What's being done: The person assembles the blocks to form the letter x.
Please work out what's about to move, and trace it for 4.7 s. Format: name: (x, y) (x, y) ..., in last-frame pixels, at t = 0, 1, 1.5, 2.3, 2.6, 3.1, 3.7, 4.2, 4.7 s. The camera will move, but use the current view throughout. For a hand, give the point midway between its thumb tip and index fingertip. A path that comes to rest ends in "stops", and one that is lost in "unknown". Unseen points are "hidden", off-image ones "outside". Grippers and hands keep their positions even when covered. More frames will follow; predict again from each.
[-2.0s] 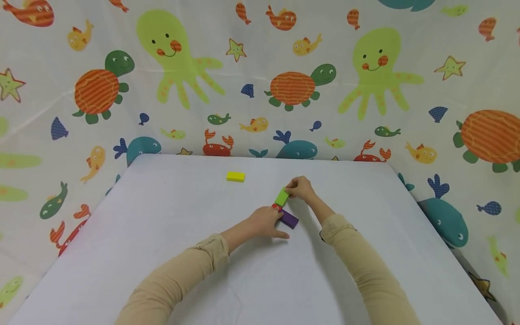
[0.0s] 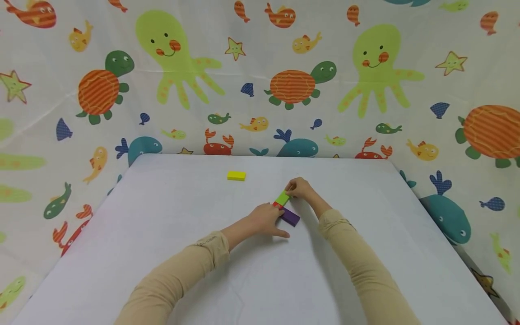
left hand: (281, 226) (280, 218) (278, 204) (261, 190) (256, 186) (249, 185) (244, 181) (239, 178) (233, 176)
right hand: (281, 193) (281, 192) (287, 188) (287, 191) (283, 193) (276, 202) (276, 209) stops

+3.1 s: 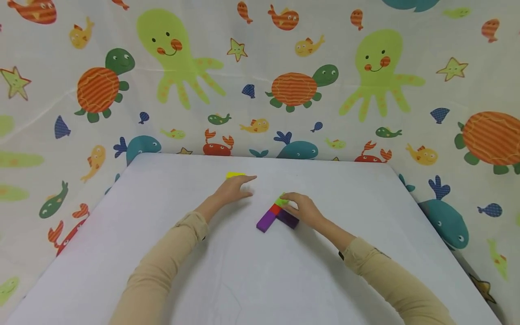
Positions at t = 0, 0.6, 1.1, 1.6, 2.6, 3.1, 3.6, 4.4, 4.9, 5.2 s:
yellow rectangular block: (236, 175) (236, 175) (236, 175) (236, 175) (241, 175) (242, 175) (241, 180) (247, 188) (253, 193) (256, 194)
left hand: (249, 186) (244, 182) (239, 180) (233, 177) (236, 177) (236, 177) (236, 182) (244, 191) (251, 195) (254, 196)
right hand: (277, 204) (276, 211) stops

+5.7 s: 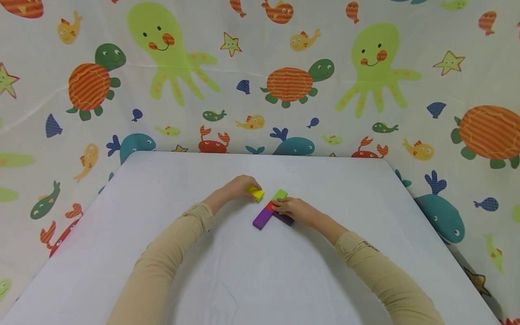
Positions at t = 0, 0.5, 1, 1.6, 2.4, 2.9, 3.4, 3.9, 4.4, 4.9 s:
yellow rectangular block: (256, 193) (253, 185) (244, 185) (253, 197) (258, 201) (261, 200) stops
left hand: (254, 195) (251, 188) (242, 187) (250, 199) (256, 203) stops

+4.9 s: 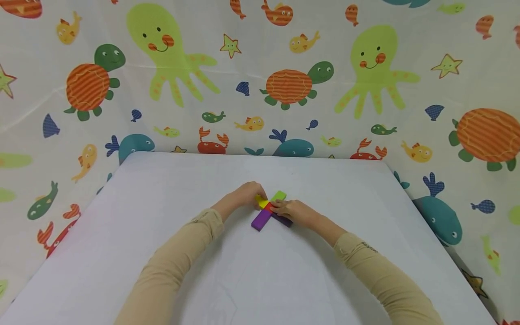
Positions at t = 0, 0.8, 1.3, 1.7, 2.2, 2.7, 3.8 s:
left hand: (259, 205) (259, 204) (259, 205) (259, 205) (260, 204) (260, 200) (237, 190)
right hand: (270, 213) (269, 213) (268, 212) (267, 212) (267, 210) (269, 210) (289, 205)

